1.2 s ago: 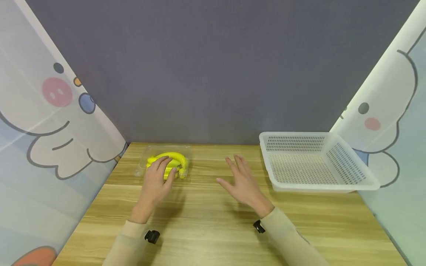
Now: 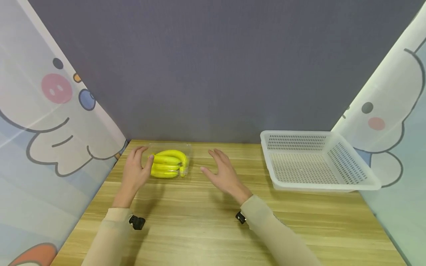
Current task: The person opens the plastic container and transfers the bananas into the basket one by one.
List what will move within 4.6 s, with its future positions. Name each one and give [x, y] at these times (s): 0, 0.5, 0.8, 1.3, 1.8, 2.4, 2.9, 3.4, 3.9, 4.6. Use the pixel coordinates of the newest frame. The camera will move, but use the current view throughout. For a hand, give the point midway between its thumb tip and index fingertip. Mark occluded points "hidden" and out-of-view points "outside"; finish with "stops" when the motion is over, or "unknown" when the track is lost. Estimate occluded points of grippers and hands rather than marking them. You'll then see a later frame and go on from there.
clear plastic clamshell container: [166, 161] [166, 161] [166, 161] [166, 161] [167, 161] [170, 161] [175, 161] [180, 161] [188, 162] [196, 162]
bunch of three yellow bananas: [164, 167] [164, 167] [164, 167] [164, 167] [164, 166] [167, 167] [173, 166] [178, 166] [186, 167] [194, 168]
single yellow banana: [174, 153] [174, 153] [174, 153] [174, 153] [175, 153] [178, 153] [183, 153] [188, 153] [196, 154] [204, 155]
left hand: [146, 153] [138, 155] [137, 156] [137, 156] [140, 158] [143, 160] [151, 163] [158, 164] [165, 165] [174, 166]
right hand: [204, 160] [199, 158] [197, 157] [191, 160] [185, 163] [184, 165] [190, 164] [195, 164] [203, 164] [212, 166]

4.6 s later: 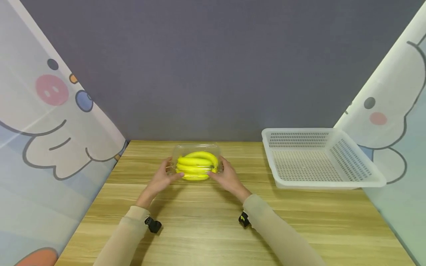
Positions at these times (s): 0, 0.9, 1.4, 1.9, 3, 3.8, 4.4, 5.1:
clear plastic clamshell container: [196, 163] [207, 166] [212, 169] [216, 172] [223, 178] [227, 182] stops
bunch of three yellow bananas: [194, 168] [205, 172] [210, 175] [214, 178] [221, 184] [224, 189] stops
single yellow banana: [204, 154] [215, 158] [220, 161] [224, 163] [231, 169] [235, 173] stops
left hand: [174, 167] [186, 170] [191, 173] [195, 176] [202, 184] [204, 188] stops
right hand: [213, 165] [225, 170] [231, 172] [236, 176] [246, 184] [249, 188] [250, 191] [251, 192]

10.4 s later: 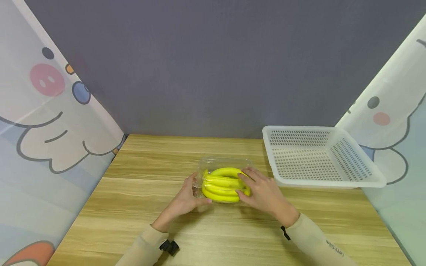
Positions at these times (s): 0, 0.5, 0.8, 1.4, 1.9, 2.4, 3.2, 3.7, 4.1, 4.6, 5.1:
clear plastic clamshell container: [226, 182] [226, 181] [225, 181] [226, 181] [226, 180] [226, 179] [226, 176] [226, 175] stops
right hand: [237, 186] [239, 182] [240, 177] [243, 172] [243, 166] [242, 160] [244, 148] [243, 143] [243, 140] [243, 134] [248, 130]

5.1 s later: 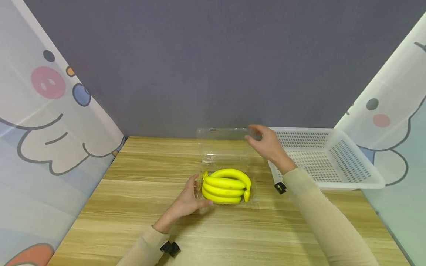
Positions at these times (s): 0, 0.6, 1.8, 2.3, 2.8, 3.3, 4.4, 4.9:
right hand: [248, 131] [247, 134] [237, 152] [232, 159] [229, 167] [225, 174] [221, 187] [217, 188]

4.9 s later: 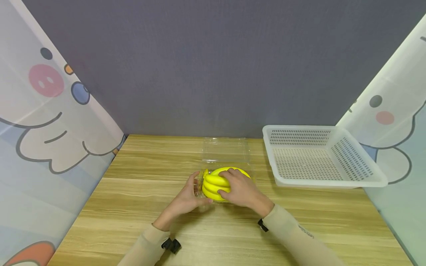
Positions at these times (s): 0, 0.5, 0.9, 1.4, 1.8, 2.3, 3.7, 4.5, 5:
bunch of three yellow bananas: [223, 188] [223, 187] [223, 187] [223, 186] [222, 185] [222, 185] [225, 181] [227, 178] [228, 176]
right hand: [218, 187] [216, 188] [215, 189] [216, 186] [217, 184] [219, 184] [222, 179] [225, 175] [228, 174]

